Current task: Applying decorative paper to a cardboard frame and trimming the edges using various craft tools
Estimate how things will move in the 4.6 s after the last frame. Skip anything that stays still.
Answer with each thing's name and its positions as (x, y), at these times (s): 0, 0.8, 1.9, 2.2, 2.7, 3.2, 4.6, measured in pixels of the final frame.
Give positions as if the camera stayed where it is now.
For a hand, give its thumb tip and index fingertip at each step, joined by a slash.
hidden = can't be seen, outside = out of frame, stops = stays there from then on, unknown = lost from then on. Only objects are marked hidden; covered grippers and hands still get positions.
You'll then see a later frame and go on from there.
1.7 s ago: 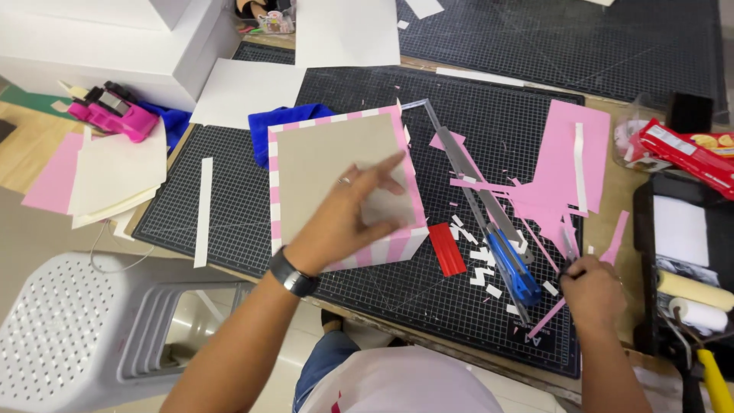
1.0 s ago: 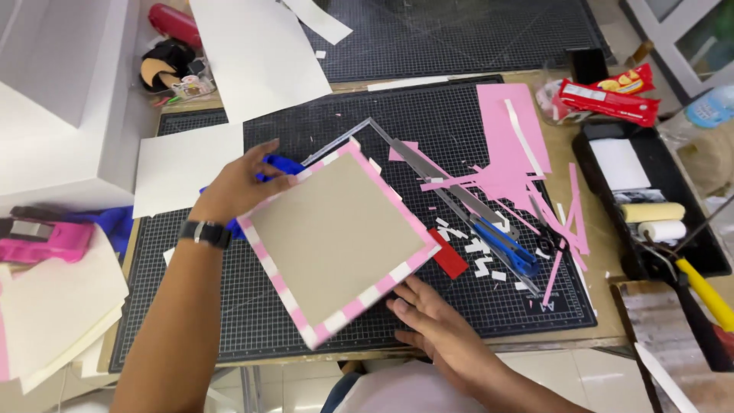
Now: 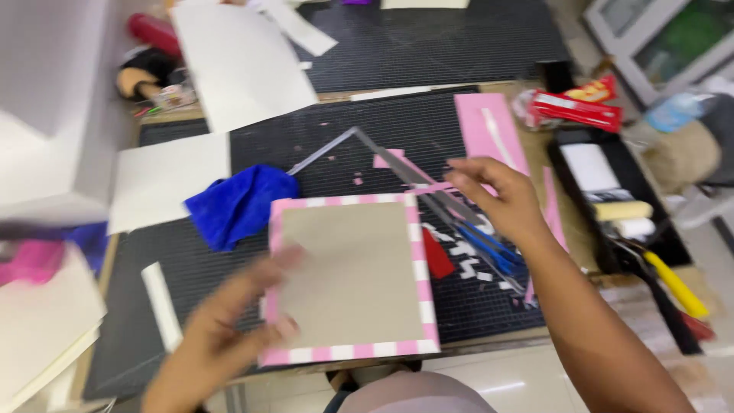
pink and white striped cardboard box: (349, 279) (335, 259) (353, 262) (351, 267) (350, 276) stops
thin glue brush: hidden (670, 214) (639, 169) (633, 176) (624, 190) (443, 206) (330, 225)
left hand: (291, 330)/(290, 272) (297, 221)/(293, 200) (312, 213)/(291, 170) (309, 213)/(292, 170) (297, 220)/(286, 172) (284, 218)/(270, 176) (282, 220)/(268, 175)
right hand: (455, 179)/(450, 165) (654, 222)/(660, 239) (622, 172)/(629, 176) (616, 178)/(620, 182) (623, 175)/(625, 194) (397, 199)/(398, 203) (298, 220)/(295, 219)

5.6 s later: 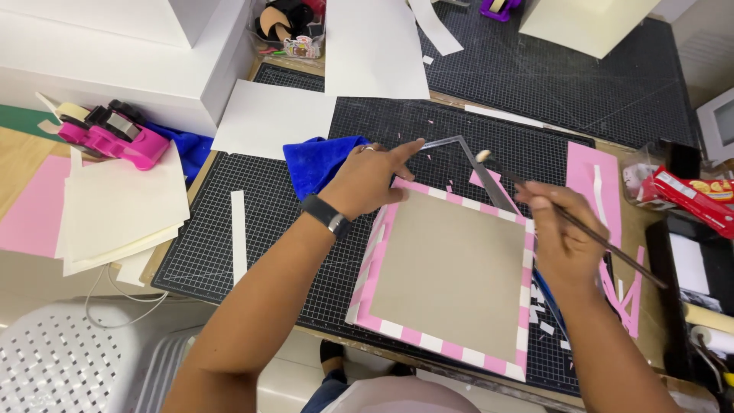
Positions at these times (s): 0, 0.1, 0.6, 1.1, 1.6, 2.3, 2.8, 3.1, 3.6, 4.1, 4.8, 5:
pink and white striped cardboard box: (450, 276) (447, 277) (443, 280) (443, 280) (443, 280) (436, 253) (432, 251) (432, 251) (432, 251) (432, 250) (428, 250) (424, 250)
thin glue brush: (570, 219) (611, 225) outside outside hidden hidden hidden hidden hidden hidden hidden hidden
red plastic scraper: (511, 285) (511, 285) (511, 285) (511, 285) (511, 285) (511, 285) (501, 276) (518, 245) (519, 206) (514, 205) (561, 202) (540, 198)
left hand: (403, 194)/(423, 140) (401, 192)/(425, 146) (399, 212)/(416, 170) (400, 215)/(408, 176) (367, 313)/(336, 267) (329, 164)/(330, 137) (469, 216)/(484, 186) (479, 230)/(486, 220) (480, 231)/(487, 218) (478, 229)/(489, 211) (484, 216)/(498, 209) (473, 213)/(487, 200)
right hand: (536, 201)/(535, 192) (577, 201)/(575, 194) outside outside (609, 279)/(610, 275) (509, 337)/(504, 316) (501, 293)/(516, 278) (517, 260)/(524, 256) (529, 223)/(527, 207) (536, 224)/(525, 208) (553, 210)/(566, 187) (535, 206)/(548, 179)

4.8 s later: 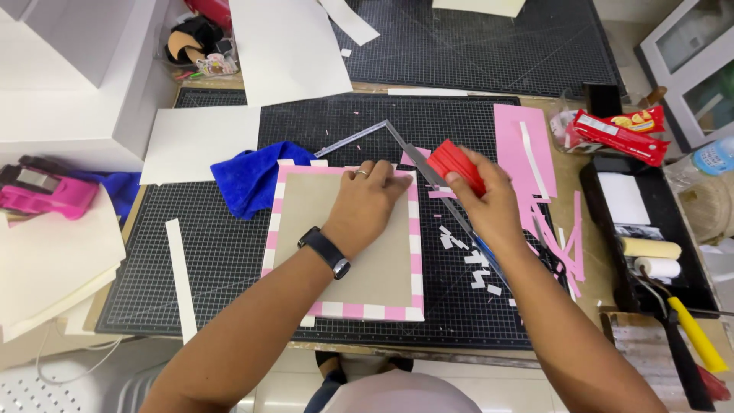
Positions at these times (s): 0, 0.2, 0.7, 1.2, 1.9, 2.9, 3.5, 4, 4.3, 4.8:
red plastic scraper: (456, 168) (437, 168) (427, 175) (430, 183) (423, 174) (404, 192) (434, 178) (439, 187) (464, 187) (391, 137)
left hand: (393, 196)/(406, 187) (385, 196)/(395, 180) (385, 193)/(390, 178) (390, 198)/(405, 185) (388, 199)/(404, 186) (381, 193)/(388, 174) (382, 196)/(396, 176) (382, 195)/(397, 177) (326, 164)/(349, 127) (230, 174)/(230, 176)
right hand: (450, 177)/(460, 152) (436, 177)/(440, 148) (426, 185)/(429, 163) (443, 199)/(440, 180) (441, 183)/(427, 171) (435, 196)/(415, 191) (432, 185)/(441, 169) (434, 194)/(443, 176) (463, 190)/(468, 169) (385, 143)/(392, 114)

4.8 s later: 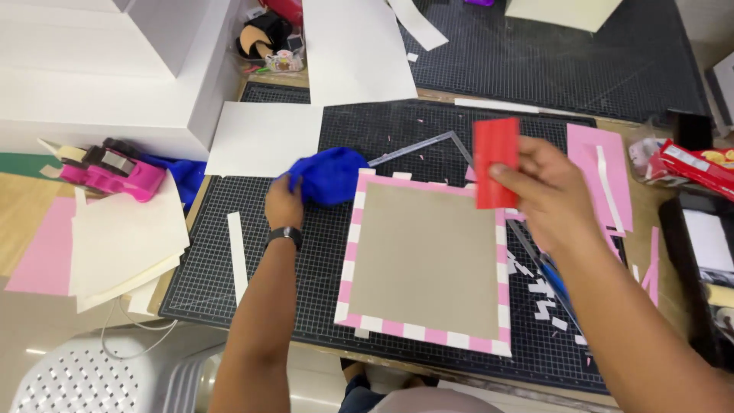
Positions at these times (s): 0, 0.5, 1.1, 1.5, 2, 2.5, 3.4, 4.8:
pink and white striped cardboard box: (428, 262) (428, 262) (428, 262) (428, 262) (428, 262) (428, 262) (428, 262) (448, 258)
red plastic scraper: (497, 163) (324, 141) (531, 183) (524, 182) (514, 165) (506, 192) (512, 197) (570, 335)
blue cloth: (328, 176) (298, 96) (260, 169) stops
left hand: (297, 175)/(295, 176) (300, 131)/(299, 133) (423, 192)/(437, 170) (474, 249)/(480, 223) (476, 252)/(482, 223) (476, 251)/(482, 223) (471, 250)/(472, 221) (345, 185)/(355, 157)
right hand: (493, 170)/(501, 139) (313, 149)/(313, 124) (518, 176)/(531, 176) (510, 177)/(520, 173) (512, 163)/(520, 159) (531, 199)/(516, 187) (542, 202)/(522, 193) (572, 340)/(564, 314)

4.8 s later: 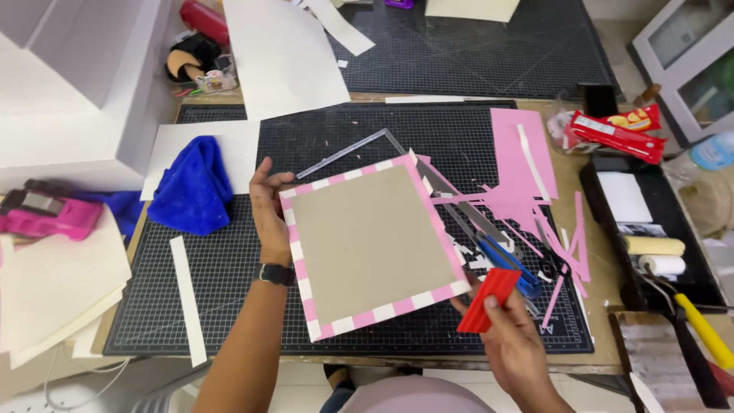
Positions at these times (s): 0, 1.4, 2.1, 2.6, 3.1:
red plastic scraper: (489, 301) (476, 239) (464, 240) (445, 196) (440, 193)
left hand: (256, 189)/(269, 162) (405, 236)/(404, 184) stops
right hand: (491, 305)/(482, 281) (469, 248)/(472, 234) (451, 249)/(453, 235) (431, 207)/(433, 195) (430, 201)/(433, 194)

